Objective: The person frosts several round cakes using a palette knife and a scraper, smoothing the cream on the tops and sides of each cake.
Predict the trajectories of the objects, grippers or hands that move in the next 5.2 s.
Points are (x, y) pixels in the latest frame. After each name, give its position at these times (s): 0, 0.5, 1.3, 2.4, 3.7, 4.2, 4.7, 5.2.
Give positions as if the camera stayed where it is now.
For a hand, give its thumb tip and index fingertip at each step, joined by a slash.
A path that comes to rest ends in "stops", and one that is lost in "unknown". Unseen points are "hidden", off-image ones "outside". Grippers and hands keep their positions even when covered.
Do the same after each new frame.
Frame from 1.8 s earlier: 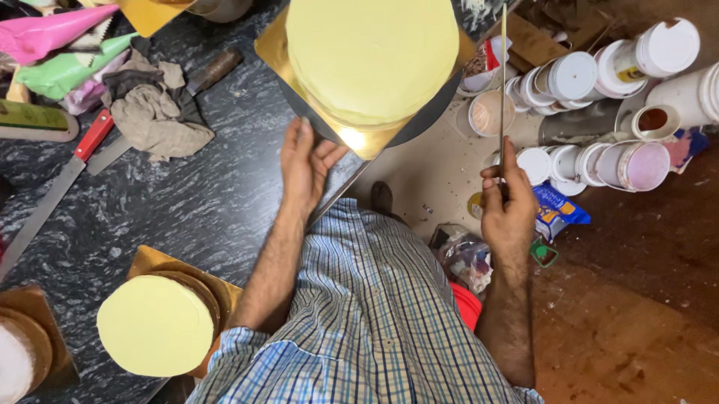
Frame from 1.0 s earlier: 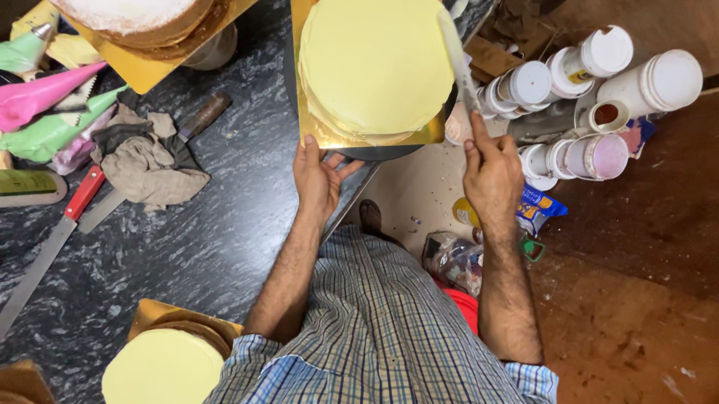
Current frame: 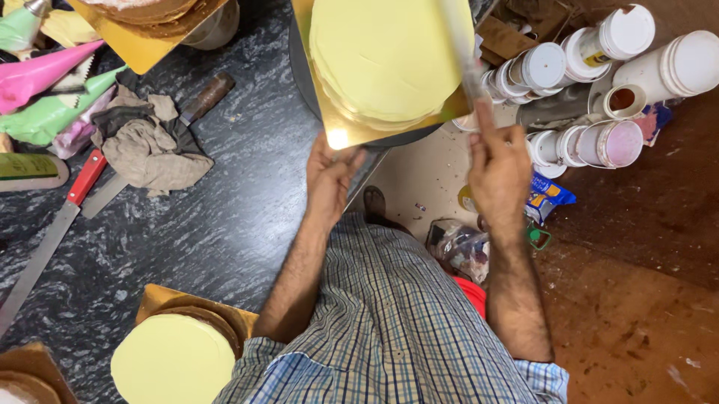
large yellow frosted cake on gold board: (388, 56) (389, 53) (386, 49) (388, 57) (386, 45) (383, 59) (357, 60) (350, 63)
dark round cake turntable: (376, 67) (377, 66) (380, 65) (380, 68) (375, 61) (370, 73) (346, 77) (339, 83)
blue-handled palette knife: (472, 73) (455, 72) (408, 107) (430, 105) (489, 58) (422, 93) (578, 53) (487, 23)
left hand: (348, 171)/(340, 126) (351, 171)/(339, 123) (317, 139)/(334, 125) (377, 169)/(376, 139) (321, 121)/(331, 115) (331, 128)/(340, 124) (300, 144)/(306, 136) (296, 151)/(304, 142)
right hand: (471, 135)/(479, 99) (457, 138)/(463, 102) (429, 168)/(426, 135) (438, 171)/(438, 135) (490, 132)/(503, 95) (436, 162)/(436, 126) (550, 110)/(535, 116) (490, 55)/(500, 30)

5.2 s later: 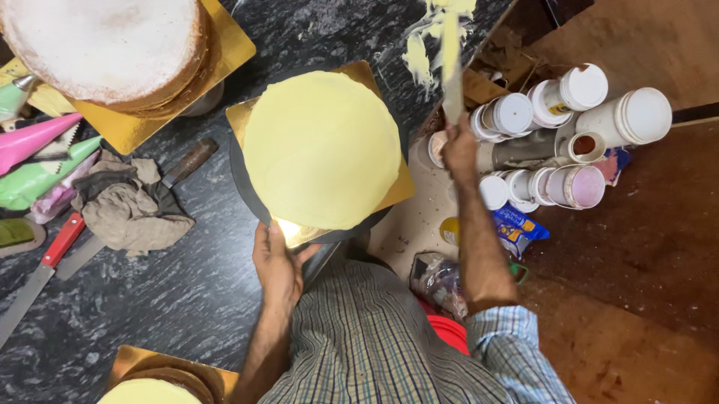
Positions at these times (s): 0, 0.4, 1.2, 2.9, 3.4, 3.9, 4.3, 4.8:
blue-handled palette knife: (453, 88) (441, 73) (424, 69) stops
rectangular metal scraper: hidden hidden hidden hidden hidden (265, 284) (336, 270) (410, 201)
white triangular icing comb: (58, 144) (58, 144) hidden hidden hidden (261, 312) (222, 296) (204, 306)
left hand: (272, 224)/(280, 212) (268, 223)/(276, 207) (264, 230)/(264, 214) (66, 144)/(75, 146) unknown
right hand: (454, 123)/(462, 102) (436, 111)/(437, 100) (425, 122)/(423, 107) (410, 239)/(408, 222) (409, 250)/(408, 234) (311, 288)/(301, 267) (344, 265)/(342, 258) (409, 191)/(400, 167)

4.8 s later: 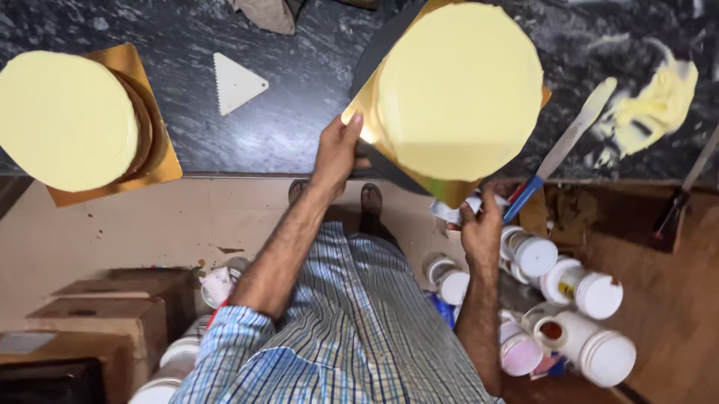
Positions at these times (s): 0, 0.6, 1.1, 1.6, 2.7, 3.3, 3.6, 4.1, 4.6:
large yellow frosted cake on gold board: (458, 92) (349, 102) (349, 115) (354, 121) (342, 126) (345, 123) (345, 121) (343, 119) (341, 126)
dark round cake turntable: (438, 103) (341, 111) (345, 117) (344, 121) (337, 127) stops
rectangular metal scraper: (452, 211) (414, 203) (415, 197) (473, 177) (436, 152) (435, 148) (436, 149) (431, 151) (425, 158)
left hand: (358, 115)/(367, 114) (285, 173)/(289, 158) (278, 172)/(285, 158) (324, 201)/(316, 182) (306, 212)/(285, 170) (309, 217)/(288, 172) (316, 223)/(299, 179) (321, 229)/(315, 184) (321, 234)/(314, 185)
right hand: (461, 204)/(475, 181) (421, 184)/(413, 176) (422, 170)/(418, 173) (476, 178)/(494, 155) (434, 172)/(432, 163) (433, 169)/(432, 159) (432, 169)/(431, 159) (429, 172)/(428, 161) (427, 179)/(427, 166)

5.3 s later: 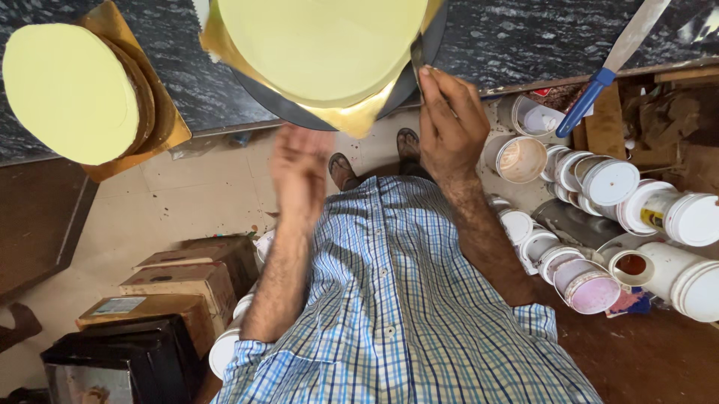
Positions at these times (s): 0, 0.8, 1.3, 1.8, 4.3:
large yellow frosted cake on gold board: (321, 36) (320, 36) (321, 31) (320, 19) (323, 22)
dark round cake turntable: (333, 45) (330, 45) (324, 43) (324, 30) (333, 40)
rectangular metal scraper: (419, 62) (417, 66) (418, 63) (535, 12) outside
white triangular icing comb: (201, 13) (201, 13) (201, 13) (201, 13) (446, 201)
left hand: (317, 158)/(291, 114) (311, 154)/(276, 110) (324, 161)/(298, 111) (320, 166)/(305, 125) outside
right hand: (426, 92)/(424, 69) (425, 99)/(423, 73) (426, 99)/(424, 74) (543, 45)/(549, 27) (469, 218)/(473, 214)

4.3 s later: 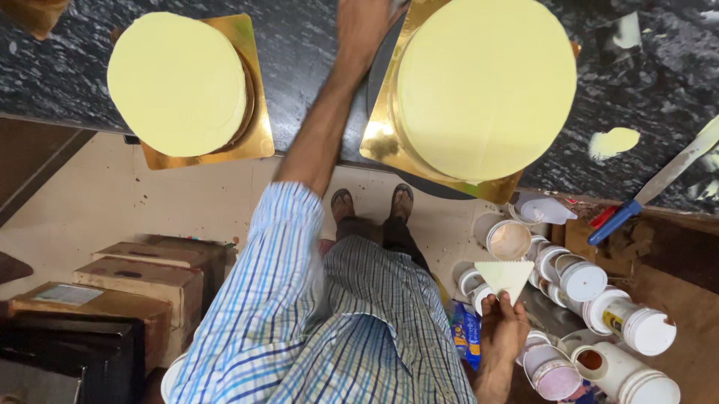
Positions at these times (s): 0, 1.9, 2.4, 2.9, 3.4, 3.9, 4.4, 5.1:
large yellow frosted cake on gold board: (483, 90) (483, 90) (483, 90) (483, 90) (483, 90) (493, 145) (473, 147) (485, 143)
dark round cake turntable: (461, 107) (461, 107) (461, 107) (461, 107) (461, 107) (468, 145) (450, 148) (458, 147)
white triangular icing comb: (504, 278) (439, 223) (416, 216) (413, 238) (613, 187) (550, 163) (518, 173) (507, 170)
crumpled grey cloth: hidden hidden (377, 204) (343, 165) (366, 102) (390, 107) stops
left hand: (386, 27)/(384, 25) (354, 92)/(360, 64) (389, 203)/(367, 178) (322, 138)/(308, 137) (342, 120)/(349, 106) (406, 193)/(410, 181) (395, 214)/(377, 165) (420, 222)/(401, 176)
right hand: (504, 295)/(507, 291) (449, 235)/(444, 232) (427, 233)/(421, 237) (426, 256)/(428, 258) (591, 212)/(587, 224) (576, 189)/(591, 178) (551, 199)/(574, 187) (544, 200)/(569, 190)

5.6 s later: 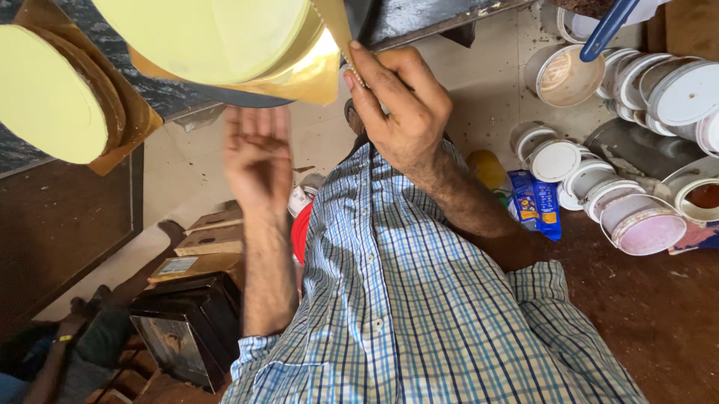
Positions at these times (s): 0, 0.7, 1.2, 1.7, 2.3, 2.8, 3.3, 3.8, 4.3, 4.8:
large yellow frosted cake on gold board: (208, 27) (206, 13) outside outside outside outside outside outside outside outside
dark round cake turntable: (249, 31) (256, 20) outside outside outside outside outside outside outside outside
rectangular metal scraper: hidden hidden hidden outside outside (552, 83) (440, 67) (481, 89) (435, 61) (428, 63)
white triangular icing comb: (335, 27) (342, 26) outside outside hidden hidden hidden hidden hidden hidden
left hand: (263, 146)/(222, 88) (323, 172)/(310, 105) (188, 98)/(206, 69) (171, 81)/(195, 59) (184, 23)/outside outside (247, 8)/(268, 4) (218, 37)/outside (239, 67)/outside (257, 89)/(279, 16)
right hand: (348, 74)/(354, 43) (356, 83)/(361, 53) (449, 10)/outside outside outside (549, 103)/(582, 95) (437, 79)/(442, 81) (486, 103)/(492, 101) (430, 68)/(446, 61) (425, 70)/(435, 67)

